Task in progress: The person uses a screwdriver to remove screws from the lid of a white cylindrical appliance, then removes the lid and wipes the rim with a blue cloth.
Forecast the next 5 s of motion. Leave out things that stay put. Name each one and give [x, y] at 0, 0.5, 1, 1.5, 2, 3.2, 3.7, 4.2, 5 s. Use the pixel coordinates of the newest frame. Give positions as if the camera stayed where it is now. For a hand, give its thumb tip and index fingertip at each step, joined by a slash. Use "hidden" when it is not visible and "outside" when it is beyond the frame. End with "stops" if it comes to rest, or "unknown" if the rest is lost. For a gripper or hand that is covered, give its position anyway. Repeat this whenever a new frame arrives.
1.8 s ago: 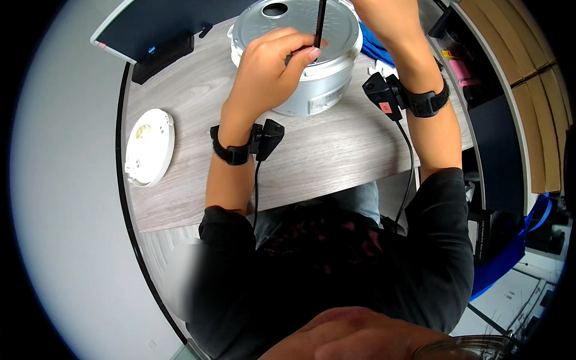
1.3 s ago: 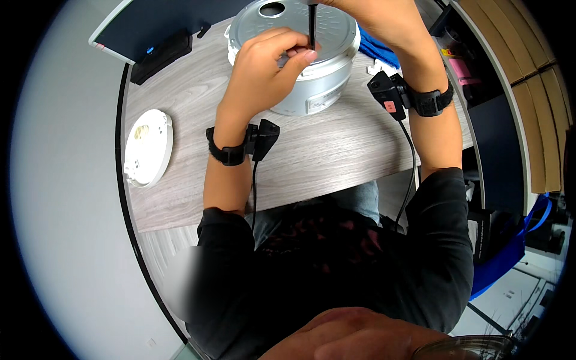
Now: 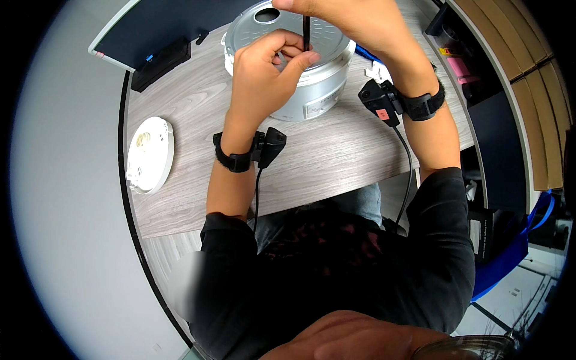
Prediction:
gray-handled screwdriver: [306, 29] [303, 33] [304, 31] [309, 33] [312, 34] [300, 40] [298, 40] [309, 42] [304, 44]
left hand: [316, 57]/[308, 46] [305, 75]/[301, 59] [299, 73]/[299, 59] [305, 73]/[302, 61] [308, 73]/[301, 60] [302, 75]/[297, 62] [303, 74]/[298, 63] unknown

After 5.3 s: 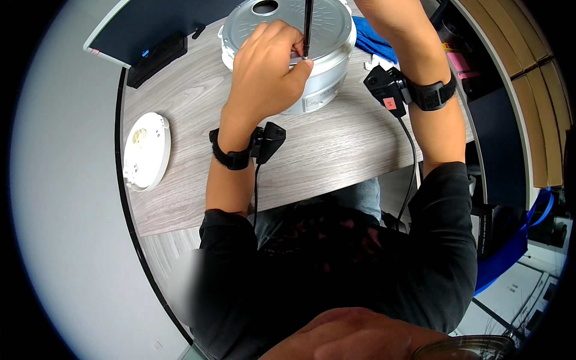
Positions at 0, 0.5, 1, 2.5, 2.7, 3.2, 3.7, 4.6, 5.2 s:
gray-handled screwdriver: [308, 22] [297, 12] [385, 64] [466, 96] [465, 93] [412, 47] [324, 40] [353, 15] [318, 8]
small metal screw: [305, 58] [299, 51] [349, 87] hidden hidden hidden hidden hidden hidden
left hand: [307, 62]/[297, 51] [303, 55]/[294, 45] [349, 88]/[345, 81] [445, 94]/[439, 88] [446, 91]/[438, 85] [394, 99]/[396, 86] [221, 60]/[213, 34] [273, 112]/[257, 83] [305, 54]/[315, 44]
right hand: outside outside outside [462, 91]/[461, 88] [461, 88]/[459, 85] [400, 51]/[402, 29] [300, 70]/[306, 37] [333, 7]/outside outside

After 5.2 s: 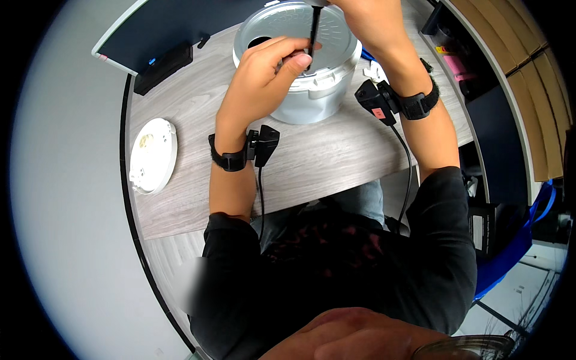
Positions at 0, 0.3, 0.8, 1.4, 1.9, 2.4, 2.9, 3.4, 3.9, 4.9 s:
gray-handled screwdriver: [316, 20] [305, 27] [302, 30] [298, 33] [295, 30] [288, 35] [295, 35] [293, 41] [298, 43] [304, 42]
left hand: [307, 56]/[315, 48] [308, 59]/[313, 55] [305, 58]/[313, 51] [308, 61]/[303, 58] [307, 64]/[302, 60] [306, 80]/[294, 65] [298, 76]/[295, 64] [300, 79]/[294, 67] [302, 80]/[296, 67] unknown
right hand: outside outside [277, 3]/outside [272, 9]/outside [264, 2]/outside [271, 7]/outside [274, 4]/outside [271, 10]/outside [275, 10]/outside [286, 5]/outside

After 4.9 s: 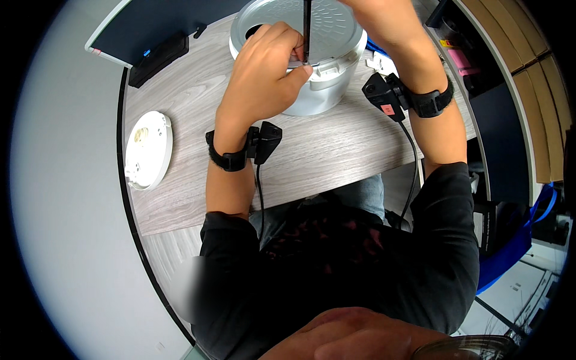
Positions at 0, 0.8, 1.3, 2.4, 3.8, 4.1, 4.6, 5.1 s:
gray-handled screwdriver: [307, 23] [300, 24] [306, 19] [397, 36] [467, 95] [462, 90] [431, 58] [314, 46]
small metal screw: hidden [301, 61] [304, 58] [363, 66] hidden [445, 91] hidden hidden
right hand: outside outside outside outside [464, 92]/[463, 87] [460, 86]/[459, 82] [422, 61]/[415, 52] [285, 84]/[293, 46]

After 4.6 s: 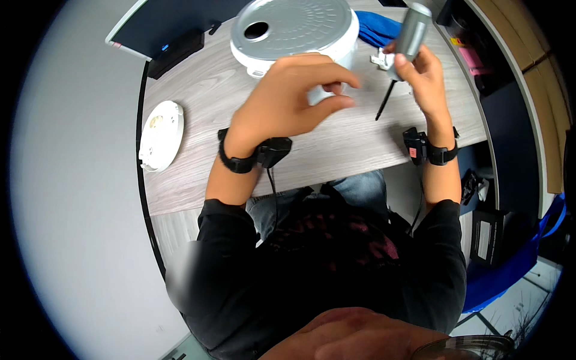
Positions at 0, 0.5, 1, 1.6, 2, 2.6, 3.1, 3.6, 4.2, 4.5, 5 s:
gray-handled screwdriver: [405, 52] [245, 59] [279, 42] [233, 29] [229, 24] [231, 25] [229, 27] [234, 23] [230, 27] [235, 26] [235, 24]
white rice cooker with metal lid: [295, 47] [285, 52] [285, 53] [280, 51] stops
left hand: [347, 103]/[355, 85] [186, 88]/[174, 62] [221, 101]/[206, 82] [239, 83]/[237, 68] [242, 53]/[248, 46] [250, 55]/[251, 50] [244, 50]/[250, 49] [250, 52]/[252, 45] [253, 53]/[254, 46] [255, 52]/[251, 48] [257, 51]/[251, 47]
right hand: [392, 57]/[388, 48] [224, 96]/[233, 60] [256, 69]/[269, 47] outside outside [189, 9]/outside [189, 3]/outside outside outside [200, 3]/outside [197, 5]/outside

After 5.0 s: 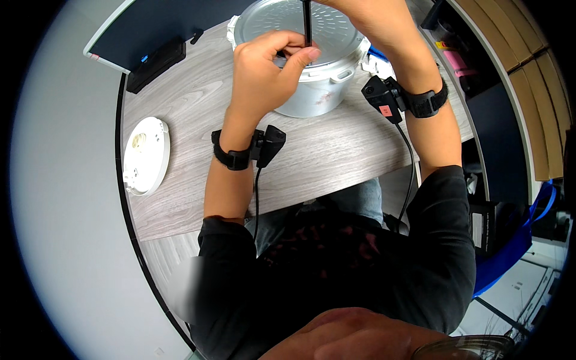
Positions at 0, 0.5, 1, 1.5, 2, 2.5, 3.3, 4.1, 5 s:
gray-handled screwdriver: [307, 20] [309, 24] [320, 25] [319, 35] [316, 40] [315, 43] [312, 53] [313, 56] [313, 60]
left hand: [317, 53]/[310, 49] [318, 59]/[315, 48] [321, 64]/[314, 53] [312, 76]/[308, 68] [308, 79]/[303, 71] [307, 80]/[302, 72] [305, 84]/[301, 73] [308, 85]/[303, 76] [306, 90]/[301, 82]
right hand: outside outside outside outside outside outside outside outside [302, 1]/outside

